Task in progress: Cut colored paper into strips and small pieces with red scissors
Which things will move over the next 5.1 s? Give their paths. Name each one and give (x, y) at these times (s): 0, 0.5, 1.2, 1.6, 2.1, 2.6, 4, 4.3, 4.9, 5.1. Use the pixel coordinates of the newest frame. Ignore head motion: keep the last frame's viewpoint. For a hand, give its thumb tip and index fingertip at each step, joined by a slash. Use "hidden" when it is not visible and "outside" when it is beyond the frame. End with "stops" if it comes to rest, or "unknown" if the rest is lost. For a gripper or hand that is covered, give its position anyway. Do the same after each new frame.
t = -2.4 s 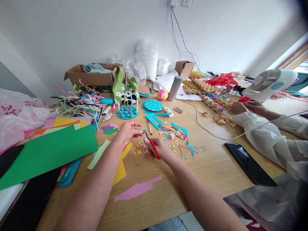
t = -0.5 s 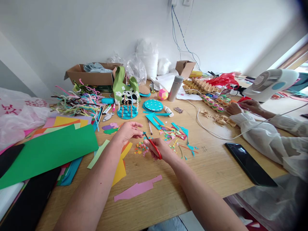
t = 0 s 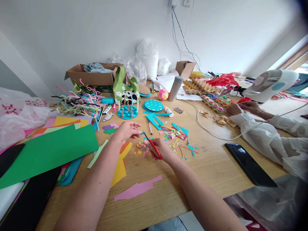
right hand: (141, 143)/(151, 152) (140, 142)/(151, 152) (143, 137)/(148, 152) (143, 136)/(149, 150) (143, 136)/(149, 149) (142, 139)/(150, 150) stops

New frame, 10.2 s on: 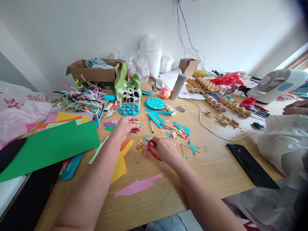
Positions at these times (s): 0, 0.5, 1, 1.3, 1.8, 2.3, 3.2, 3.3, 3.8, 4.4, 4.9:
red scissors: (151, 148) (158, 141) (162, 137) (163, 136) (171, 133) (158, 146) (154, 151) (152, 152) (152, 153) (153, 153) (152, 156)
small blue paper piece: (141, 126) (143, 128) (152, 132) (152, 134) hidden hidden hidden hidden hidden hidden hidden
left hand: (140, 126)/(140, 121) (143, 128)/(143, 122) (154, 137)/(153, 130) (155, 137)/(153, 130) (146, 129)/(146, 126) (140, 124)/(142, 122) stops
right hand: (146, 145)/(153, 148) (149, 138)/(156, 140) (149, 137)/(156, 136) (152, 137)/(157, 137) (172, 129)/(172, 130) (156, 143)/(154, 142) (148, 149)/(146, 146) (147, 149)/(146, 148) (148, 149)/(146, 150) stops

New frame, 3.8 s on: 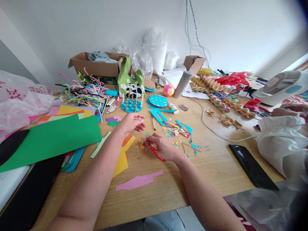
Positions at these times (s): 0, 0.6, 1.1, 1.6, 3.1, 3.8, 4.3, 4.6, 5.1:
red scissors: (154, 150) (155, 150) (154, 152) (157, 150) (163, 145) (154, 146) (160, 146) (158, 150) (162, 147)
left hand: (145, 121)/(146, 119) (144, 121)/(145, 119) (143, 122)/(146, 119) (143, 121)/(145, 119) (141, 119)/(142, 117) (142, 119)/(143, 118) (141, 118)/(142, 117) (141, 118)/(142, 117) (135, 114)/(137, 113)
right hand: (150, 146)/(148, 147) (149, 148)/(149, 150) (151, 148)/(148, 149) (154, 147)/(148, 144) (161, 143)/(157, 141) (152, 142)/(150, 140) (158, 143)/(155, 141) (157, 146)/(153, 144) (160, 143)/(156, 141)

